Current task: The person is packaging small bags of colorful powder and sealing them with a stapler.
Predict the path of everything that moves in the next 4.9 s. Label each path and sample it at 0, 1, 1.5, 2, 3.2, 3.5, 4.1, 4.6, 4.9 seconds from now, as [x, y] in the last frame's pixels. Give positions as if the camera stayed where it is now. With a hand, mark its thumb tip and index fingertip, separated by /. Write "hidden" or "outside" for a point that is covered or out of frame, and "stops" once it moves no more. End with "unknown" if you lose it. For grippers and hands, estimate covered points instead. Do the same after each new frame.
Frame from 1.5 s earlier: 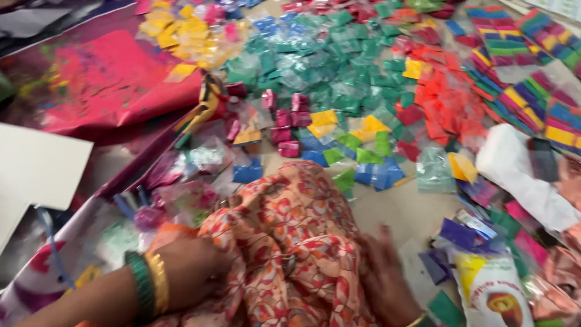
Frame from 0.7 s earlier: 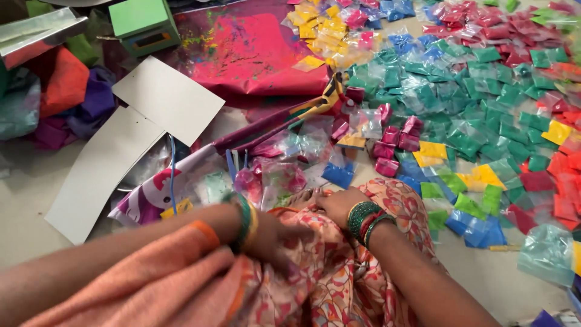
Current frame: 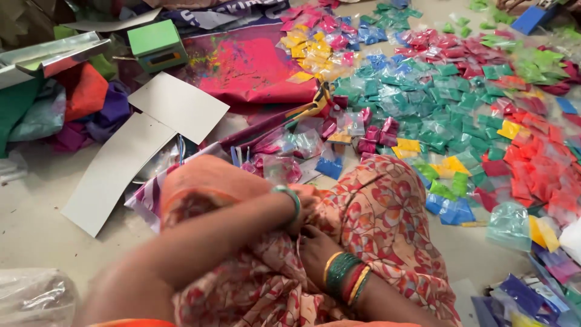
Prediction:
clear pouch of magenta powder: hidden hidden hidden hidden hidden hidden hidden [301, 131] [289, 140]
left hand: [306, 235]/[319, 226] [309, 166]/[312, 167] [300, 154]/[302, 154] [293, 156]/[292, 165] [305, 185]/[295, 185] [309, 173]/[297, 178] [292, 164]/[282, 149] [289, 146]/[282, 127] [290, 149]/[288, 130]
right hand: [304, 263]/[307, 257] [330, 155]/[337, 141] [314, 147]/[317, 145] [305, 151]/[282, 135] [333, 136]/[337, 125] [334, 138]/[330, 134] [319, 147]/[313, 128] [306, 135]/[305, 116] [300, 141]/[303, 132]

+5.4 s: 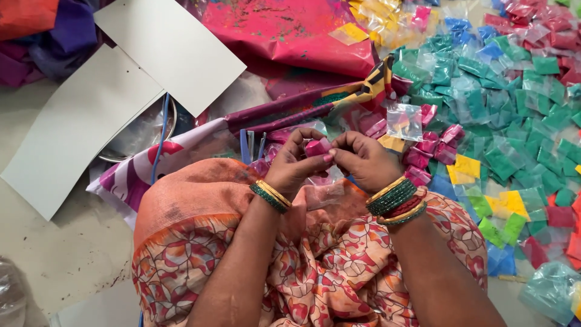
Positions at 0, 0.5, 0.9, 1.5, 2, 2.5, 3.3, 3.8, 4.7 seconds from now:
clear pouch of magenta powder: [317, 148] [321, 156] [325, 163] [323, 158] [325, 146] [328, 143] [327, 145] [339, 136] [319, 137]
left hand: [327, 158]/[320, 138] [315, 151]/[316, 139] [324, 160]/[327, 157] [320, 150]/[324, 146] [316, 142]/[316, 141] stops
right hand: [334, 153]/[332, 148] [333, 158]/[330, 155] [334, 158]/[334, 153] [331, 152]/[335, 142] [325, 149]/[325, 133] [331, 137]/[326, 130] [322, 144]/[320, 133] [341, 130]/[332, 120] [319, 141]/[324, 136]

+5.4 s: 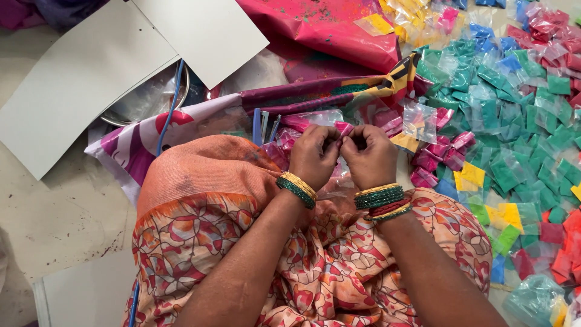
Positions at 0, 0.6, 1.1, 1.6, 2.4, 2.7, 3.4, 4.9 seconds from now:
clear pouch of magenta powder: [343, 131] [342, 130] [340, 132] [340, 137] [329, 139] [326, 138] [326, 140] [312, 137]
left hand: [339, 141]/[337, 135] [335, 140]/[336, 133] [333, 141]/[336, 134] [335, 143]/[337, 137] [337, 149]/[335, 130] [335, 144]/[332, 127] [338, 143]/[332, 127] [308, 136]/[306, 125]
right hand: [344, 138]/[349, 137] [345, 137]/[351, 132] [345, 139]/[349, 131] [348, 134]/[349, 132] [349, 141]/[350, 141] [356, 140]/[352, 137] [350, 144]/[347, 135] [409, 146]/[404, 152]

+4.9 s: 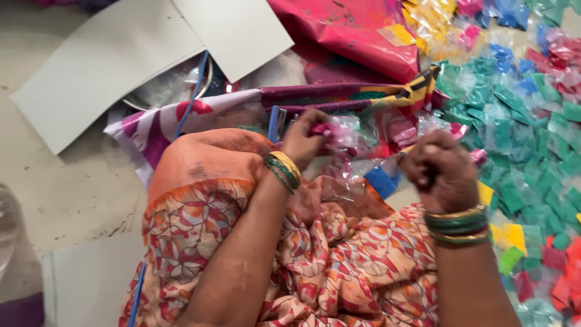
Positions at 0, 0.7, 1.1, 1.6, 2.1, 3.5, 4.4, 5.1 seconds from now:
clear pouch of magenta powder: [330, 134] [355, 139] [361, 139] [350, 145] [346, 142] [358, 138] [350, 146] [369, 147]
left hand: [326, 133]/[325, 121] [354, 136]/[351, 130] [367, 136]/[358, 134] [350, 146]/[344, 141] [342, 134]/[336, 130] [353, 153]/[354, 133] [330, 106]/[376, 123] [365, 135]/[371, 127]
right hand: [432, 150]/[427, 156] [382, 133]/[376, 141] [375, 141]/[373, 139] [358, 148]/[357, 151] [363, 155]/[353, 142] [421, 122]/[410, 101] [386, 150]/[390, 102] [393, 136]/[399, 135]

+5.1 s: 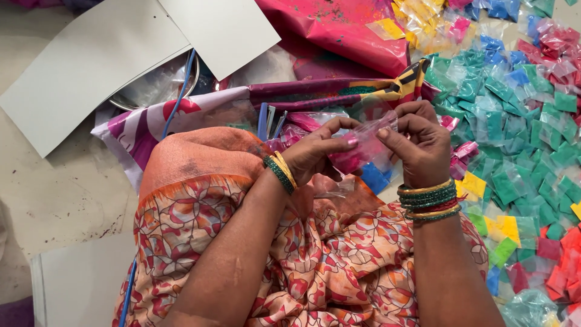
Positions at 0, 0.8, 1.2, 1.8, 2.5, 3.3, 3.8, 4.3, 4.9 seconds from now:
clear pouch of magenta powder: [360, 145] [344, 102] [369, 100] [455, 90] [393, 109] [403, 111] [393, 122] [389, 119] [377, 120]
small clear plastic bag: [333, 187] [333, 187] [333, 187] [339, 160] [345, 134] [348, 139] [337, 137] [335, 134] [330, 133]
left hand: [354, 133]/[361, 125] [333, 111]/[344, 108] [346, 131]/[341, 91] [327, 185]/[352, 155] [348, 148]/[345, 112] [344, 158]/[353, 128] [341, 156]/[350, 124] [341, 148]/[347, 121] [339, 147]/[346, 118]
right hand: [382, 133]/[389, 132] [369, 131]/[379, 102] [364, 117]/[363, 100] [453, 100]/[450, 93] [411, 114]/[409, 104] [396, 125]/[415, 94] [396, 135]/[411, 101] [403, 133]/[430, 98] [402, 131]/[413, 109]

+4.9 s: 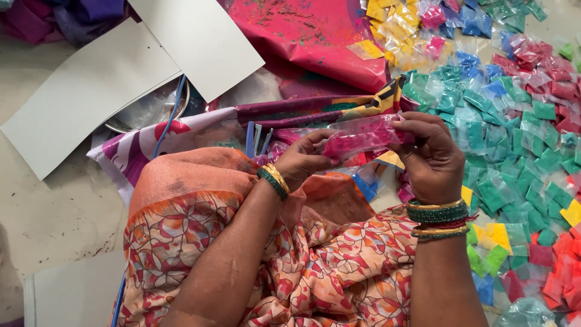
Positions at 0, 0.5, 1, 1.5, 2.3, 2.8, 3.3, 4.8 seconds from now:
clear pouch of magenta powder: [365, 137] [378, 125] [366, 132] [337, 179] [348, 197] stops
small clear plastic bag: [323, 149] [330, 145] [322, 128] [314, 118] [333, 137] [347, 144] [341, 147] [408, 127]
left hand: [333, 162]/[339, 134] [332, 158]/[339, 127] [327, 143]/[333, 109] [316, 131]/[317, 99] [332, 152]/[338, 123] [337, 153]/[343, 136] [345, 160]/[346, 114] [348, 170]/[346, 163]
right hand: [392, 145]/[400, 125] [408, 129]/[424, 110] [352, 148]/[345, 119] [338, 186]/[325, 164] [381, 143]/[378, 118] [362, 147]/[362, 141] [347, 157]/[348, 147] [429, 130]/[420, 122]

